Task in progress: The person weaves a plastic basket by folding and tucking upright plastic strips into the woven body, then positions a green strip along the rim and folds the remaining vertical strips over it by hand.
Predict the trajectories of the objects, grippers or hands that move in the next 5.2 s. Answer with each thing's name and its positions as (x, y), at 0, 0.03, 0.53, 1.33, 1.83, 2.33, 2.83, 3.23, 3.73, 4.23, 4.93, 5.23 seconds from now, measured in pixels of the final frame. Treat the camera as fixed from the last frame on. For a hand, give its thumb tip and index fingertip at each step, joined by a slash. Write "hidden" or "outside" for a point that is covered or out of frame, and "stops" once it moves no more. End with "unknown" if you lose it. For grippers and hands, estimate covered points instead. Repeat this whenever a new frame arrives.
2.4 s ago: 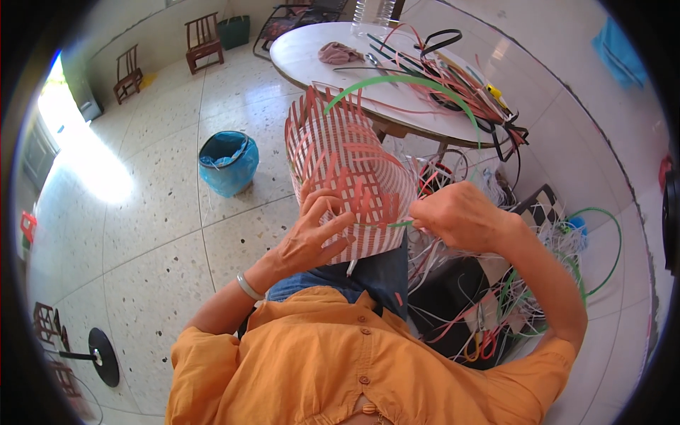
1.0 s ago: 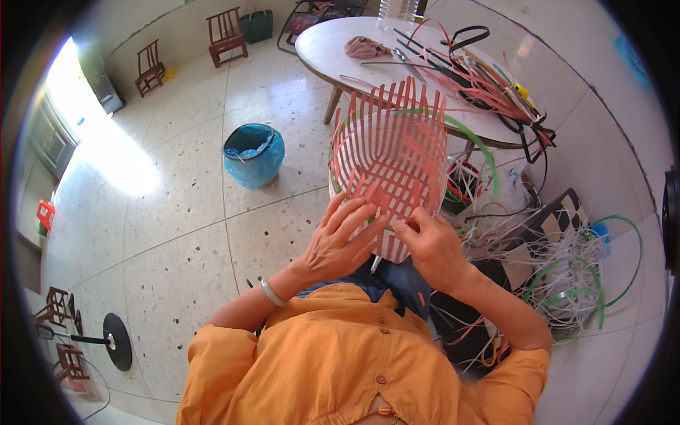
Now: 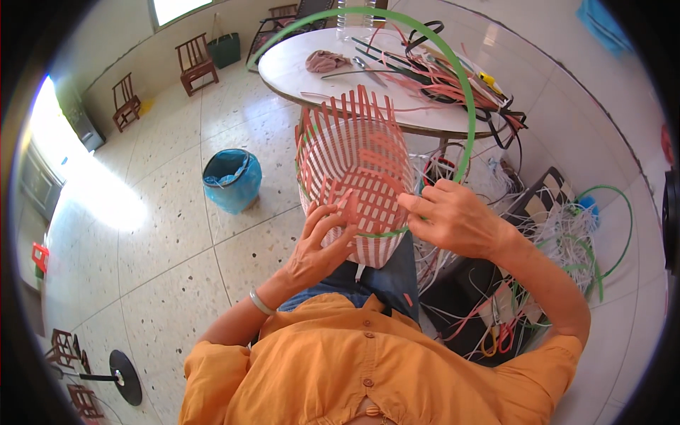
pink and white woven basket: (355, 178) (355, 178) (353, 178) (354, 178) (357, 179) (358, 180) (363, 179) (368, 178) (367, 207) (393, 217) (383, 199) (386, 199)
green plastic rim strip: (465, 90) (468, 90) (508, 185) (440, 142) (446, 149) (443, 154) (446, 163) (453, 180) (481, 207) (449, 206) (444, 235) (452, 232)
left hand: (351, 251)/(356, 232) (351, 251)/(355, 232) (350, 250)/(355, 226) (348, 250)/(355, 227) (347, 249)/(352, 227) (354, 250)/(362, 232) (352, 252)/(369, 234) (354, 264)/(376, 249) (336, 281)/(347, 278) (339, 286)/(357, 267) (386, 275)/(388, 274) (383, 288)/(385, 290)
right hand: (423, 226)/(424, 221) (422, 227)/(424, 222) (433, 230)/(432, 225) (421, 222)/(417, 218) (417, 226)/(421, 216) (412, 219)/(417, 211) (416, 219)/(421, 232) (415, 239)/(418, 255) (414, 274)/(410, 295) (411, 285)/(408, 294) (393, 265)/(389, 261) (397, 266)/(391, 283)

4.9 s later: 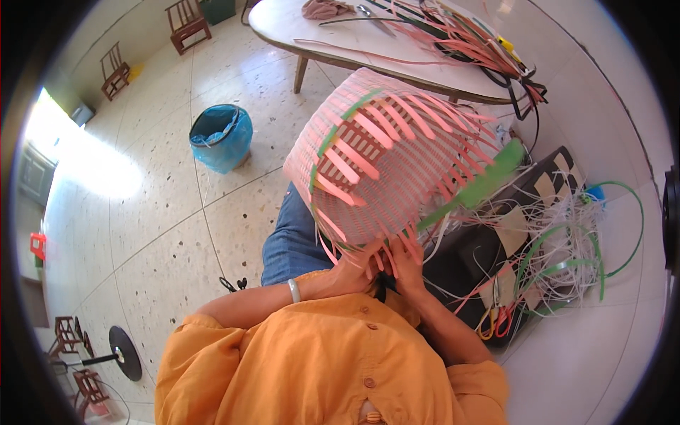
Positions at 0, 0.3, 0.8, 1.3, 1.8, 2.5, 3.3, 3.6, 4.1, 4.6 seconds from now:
pink and white woven basket: (385, 161) (388, 162) (390, 160) stops
green plastic rim strip: (452, 207) (462, 206) (450, 216) (470, 207) (469, 221) (469, 219) (474, 218) (478, 213) (500, 172) (500, 169)
left hand: (385, 249)/(387, 247) (381, 260)/(382, 261) (389, 264)/(392, 260) (387, 263)/(393, 264) (386, 263)/(397, 267) (390, 259)/(399, 263) (386, 258)/(393, 263) (385, 252)/(391, 259) (389, 245)/(386, 254) (385, 242)/(388, 251)
right hand: (393, 236)/(388, 232) (398, 240)/(390, 258) (406, 238)/(410, 238) (405, 241)/(401, 248) (404, 243)/(405, 252) (401, 241)/(401, 248) (400, 236)/(400, 247) (404, 241)/(403, 242) (402, 232)/(401, 237) (402, 234)/(401, 240)

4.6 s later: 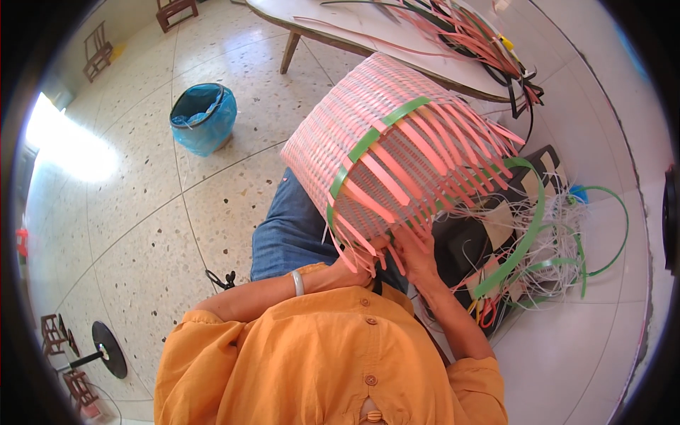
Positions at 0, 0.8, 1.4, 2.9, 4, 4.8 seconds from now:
green plastic rim strip: (499, 168) (484, 167) (512, 181) (511, 185) (509, 203) (495, 180)
left hand: (378, 233)/(380, 242) (392, 241)/(398, 221) (361, 239)/(371, 223) (364, 237)/(373, 215) (371, 230)/(374, 204) (362, 203)/(363, 192)
right hand: (396, 226)/(396, 232) (392, 220)/(384, 226) (384, 232)/(380, 234) (384, 229)/(380, 225) (381, 227)/(379, 232) (379, 230)/(379, 237)

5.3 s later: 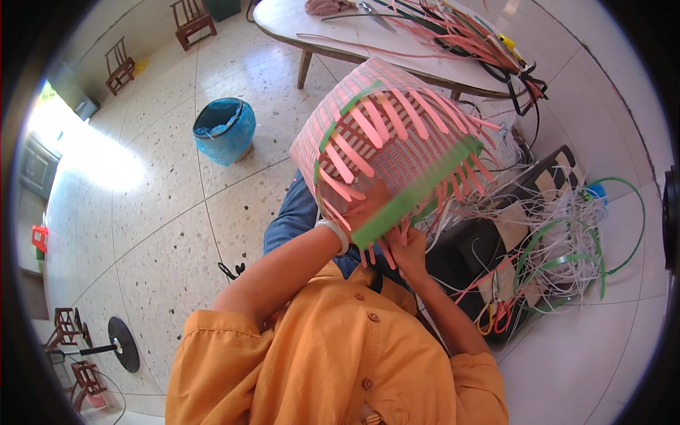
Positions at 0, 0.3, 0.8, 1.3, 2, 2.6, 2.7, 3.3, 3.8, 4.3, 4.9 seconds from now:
pink and white woven basket: (385, 149) (386, 148) (388, 148) (393, 148) (397, 150) (396, 154) (394, 154) (359, 168) (360, 164) (355, 171) (354, 170)
green plastic rim strip: (462, 151) (459, 118) (481, 175) (503, 171) (502, 163) (455, 96) (462, 100) (409, 118) (426, 112) (411, 129) (384, 95)
left hand: (375, 211)/(374, 194) (382, 207)/(381, 194) (392, 211)/(395, 198) (385, 228)/(386, 217) (371, 258)/(370, 249) (397, 310)/(404, 299) (398, 316)/(407, 304) (325, 83)/(331, 81) (322, 91)/(322, 96) (307, 102)/(309, 105) (298, 107)/(305, 109)
right hand: (388, 228)/(387, 235) (388, 225)/(389, 235) (390, 226)/(390, 233) (395, 219)/(391, 223) (388, 228)/(388, 229) (396, 225)/(396, 225) (396, 228)/(397, 222) (419, 215)/(425, 214) (410, 215)/(413, 201) (409, 213)/(415, 209) (405, 202)/(411, 195)

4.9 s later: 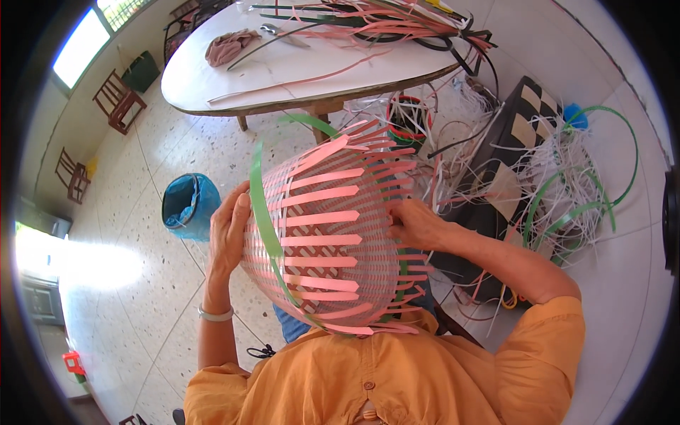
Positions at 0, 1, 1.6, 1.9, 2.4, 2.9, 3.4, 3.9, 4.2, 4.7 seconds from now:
pink and white woven basket: (327, 228) (316, 231) (314, 215) (310, 218) (310, 222) (310, 222) (313, 220) (316, 222) (318, 225) (325, 219)
green plastic rim strip: (324, 127) (364, 172) (362, 159) (364, 155) (365, 158) (368, 158) (370, 158) (370, 163) (376, 182) (376, 180)
left hand: (242, 195)/(251, 184) (352, 241)/(345, 237) (377, 232)/(373, 235) (379, 233)/(376, 235) (385, 230)/(377, 234) (380, 230)/(376, 237) (388, 220)/(381, 230) (384, 224)/(379, 229) (384, 223)/(379, 233) (378, 249)/(378, 241)
right hand: (390, 232)/(393, 222) (394, 217)/(395, 212) (396, 221)/(402, 213) (396, 219)/(403, 214) (396, 219)/(405, 213) (395, 219)/(401, 212) (396, 216)/(401, 215) (398, 214)/(405, 220) (398, 214)/(408, 218) (398, 221)/(406, 223)

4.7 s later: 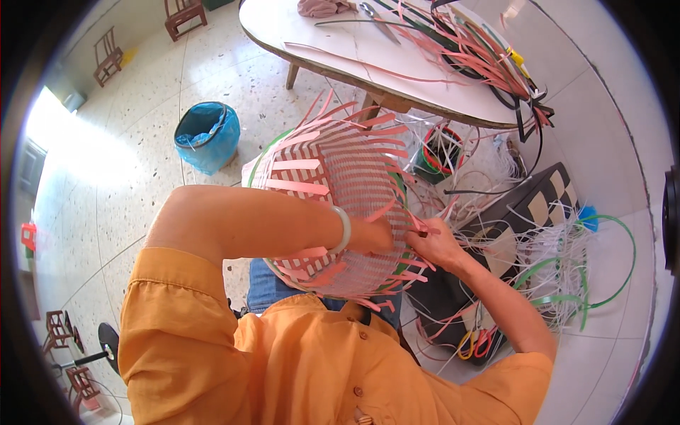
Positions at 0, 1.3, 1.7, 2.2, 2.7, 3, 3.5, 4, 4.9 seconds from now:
pink and white woven basket: (335, 204) (311, 217) (330, 251) (319, 263) (307, 259) (303, 259) (306, 263) (312, 267) (326, 280)
green plastic rim strip: (401, 189) (348, 155) (376, 246) (357, 228) (347, 201) (341, 198) (351, 196) (355, 209) (360, 259)
left hand: (370, 253)/(373, 246) (284, 323)/(313, 313) (194, 208)/(231, 188) (306, 252)/(308, 237) (296, 219)/(293, 211) (292, 212)/(293, 207) (291, 212)/(293, 209) (298, 221)/(300, 217) (317, 271)/(326, 261)
right hand: (405, 235)/(410, 240) (409, 211)/(368, 199) (422, 238)/(424, 203) (383, 230)/(390, 206) (371, 222)/(376, 202) (357, 224)/(349, 198) (348, 225)/(338, 202) (350, 238)/(353, 229) (393, 260)/(395, 252)

